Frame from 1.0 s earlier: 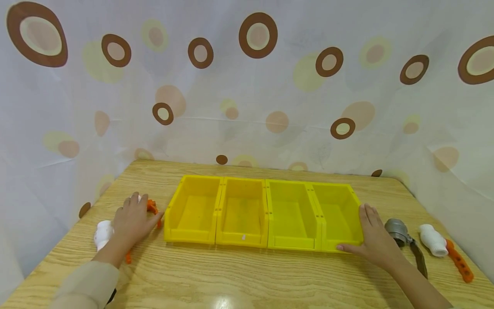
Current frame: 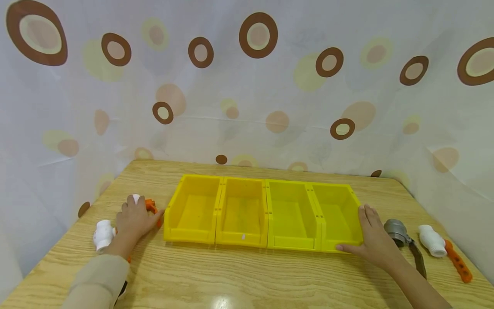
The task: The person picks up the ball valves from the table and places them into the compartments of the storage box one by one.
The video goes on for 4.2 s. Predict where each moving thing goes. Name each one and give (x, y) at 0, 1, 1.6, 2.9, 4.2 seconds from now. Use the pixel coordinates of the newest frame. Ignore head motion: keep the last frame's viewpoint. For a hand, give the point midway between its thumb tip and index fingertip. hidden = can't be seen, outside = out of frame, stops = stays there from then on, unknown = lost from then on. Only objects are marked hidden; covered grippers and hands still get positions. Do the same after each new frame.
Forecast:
white ball valve with orange handle: (143, 206) (142, 206) (142, 208) (146, 195) (166, 187)
left hand: (163, 203) (161, 204) (160, 206) (163, 192) (183, 185)

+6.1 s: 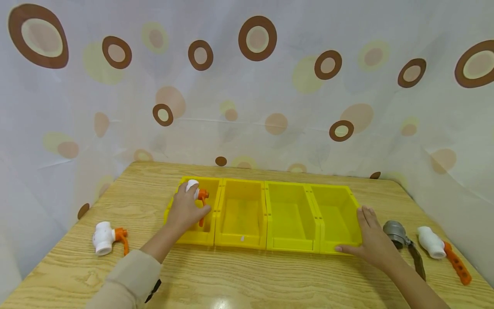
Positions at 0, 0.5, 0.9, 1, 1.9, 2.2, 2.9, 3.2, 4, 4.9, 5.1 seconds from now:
white ball valve with orange handle: (196, 194) (198, 197) (199, 198) (199, 200) (199, 204) stops
left hand: (211, 193) (213, 196) (213, 198) (214, 199) (214, 203) (214, 204) (214, 205) (215, 205) (216, 199) (198, 199) (192, 198)

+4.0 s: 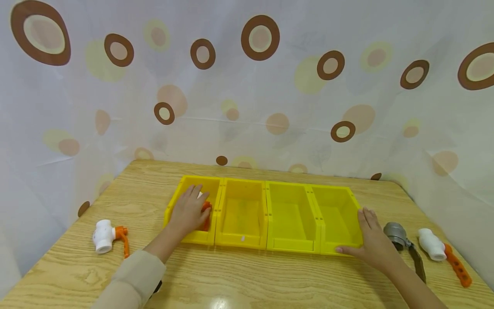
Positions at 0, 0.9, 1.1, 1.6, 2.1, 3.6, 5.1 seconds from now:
left hand: (217, 199) (198, 198) (193, 197) (178, 194) (159, 195) (138, 221) (136, 228)

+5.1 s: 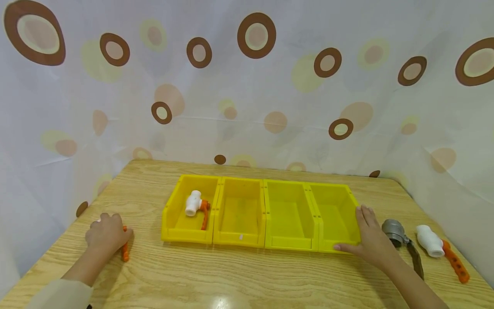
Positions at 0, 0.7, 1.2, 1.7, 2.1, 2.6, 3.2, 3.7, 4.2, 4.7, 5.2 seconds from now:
white ball valve with orange handle: (110, 235) (110, 234) (113, 231) (119, 226) (123, 222) (127, 215) (135, 210) (146, 205) (157, 203) (169, 202) (181, 201)
left hand: (134, 228) (136, 228) (140, 225) (146, 222) (150, 219) (154, 213) (161, 207) (172, 202) (182, 201) (193, 202) (206, 200)

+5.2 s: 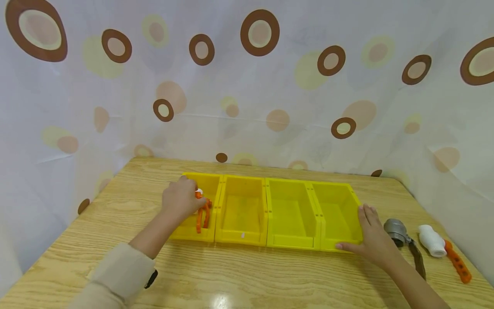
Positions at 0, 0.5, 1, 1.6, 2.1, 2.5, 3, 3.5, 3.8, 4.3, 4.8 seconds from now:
white ball valve with orange handle: (184, 199) (195, 198) (208, 197) (222, 195) (231, 195) (235, 195) (240, 197) (243, 201) (243, 203) (242, 206) (242, 208)
left hand: (208, 199) (218, 199) (229, 197) (241, 194) (250, 192) (254, 195) (257, 196) (260, 198) (261, 200) (259, 205) (258, 206)

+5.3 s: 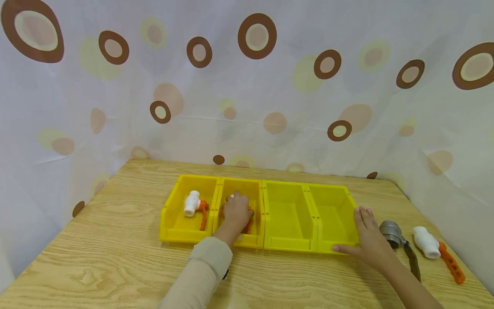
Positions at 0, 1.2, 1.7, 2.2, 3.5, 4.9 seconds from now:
left hand: (255, 208) (257, 203) (262, 198) (253, 203) (220, 207) (196, 212)

